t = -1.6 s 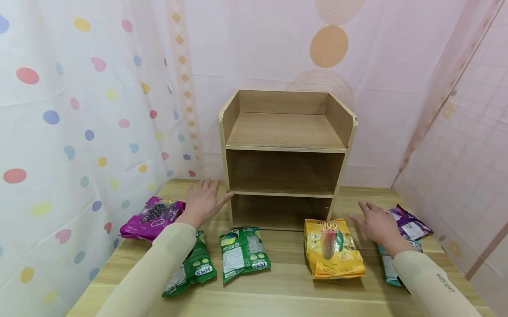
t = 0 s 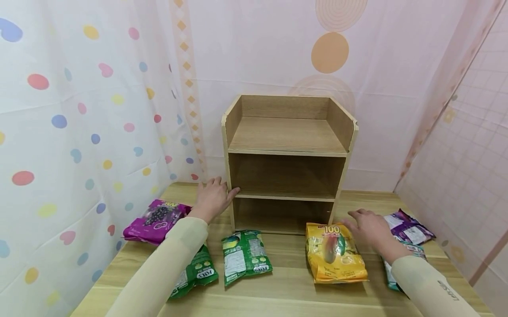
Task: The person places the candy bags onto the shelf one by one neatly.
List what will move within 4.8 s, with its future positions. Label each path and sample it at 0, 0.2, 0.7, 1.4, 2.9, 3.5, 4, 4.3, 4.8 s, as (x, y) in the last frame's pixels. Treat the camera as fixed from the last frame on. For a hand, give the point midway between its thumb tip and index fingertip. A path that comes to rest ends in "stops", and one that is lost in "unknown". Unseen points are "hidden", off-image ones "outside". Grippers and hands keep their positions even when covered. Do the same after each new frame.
teal Fox's mint candy bag: (395, 270) (395, 270) (395, 270) (395, 270) (376, 252) (373, 250) (381, 249) (371, 239) (377, 237)
right hand: (333, 217) (331, 218) (326, 219) (338, 220) (356, 230) (353, 244) (355, 250) (359, 244) (361, 230)

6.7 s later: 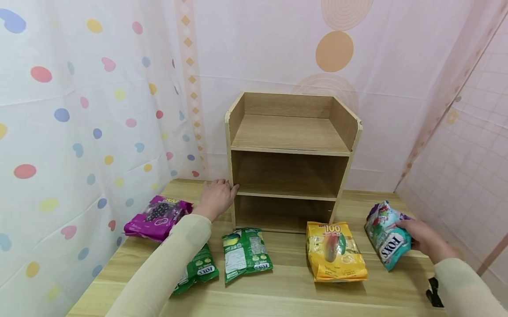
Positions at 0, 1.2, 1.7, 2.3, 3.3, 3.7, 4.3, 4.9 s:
teal Fox's mint candy bag: hidden (388, 248) (386, 246) (382, 241) (381, 245) (380, 249) (381, 248) (378, 245)

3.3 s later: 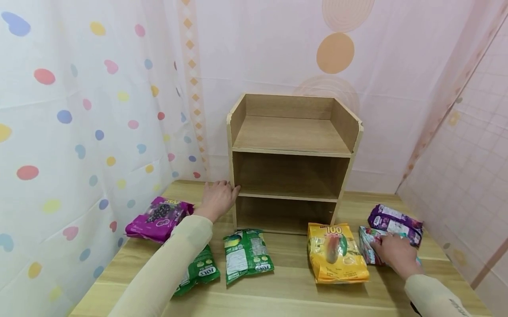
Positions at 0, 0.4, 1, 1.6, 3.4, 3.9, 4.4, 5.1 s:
teal Fox's mint candy bag: (382, 246) (382, 250) (382, 249) (379, 246) hidden hidden hidden (389, 215)

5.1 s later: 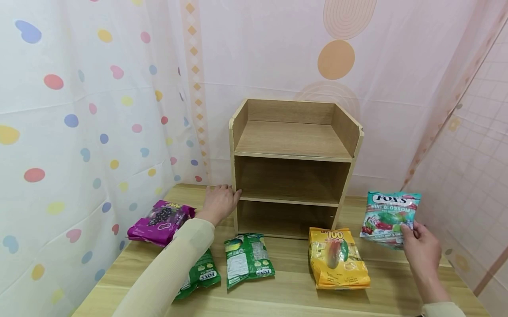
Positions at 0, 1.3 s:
teal Fox's mint candy bag: (390, 218) (382, 202)
right hand: (393, 222) (382, 212)

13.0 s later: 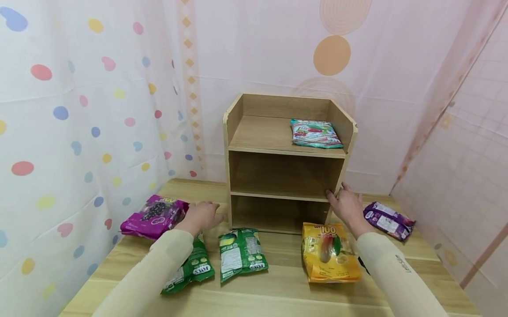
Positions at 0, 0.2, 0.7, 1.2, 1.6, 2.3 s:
green Fox's candy bag: (242, 254) (242, 254) (243, 253) (242, 239) (235, 230) (243, 260)
left hand: (211, 211) (213, 230) (220, 238) (225, 219) (230, 210) (239, 225)

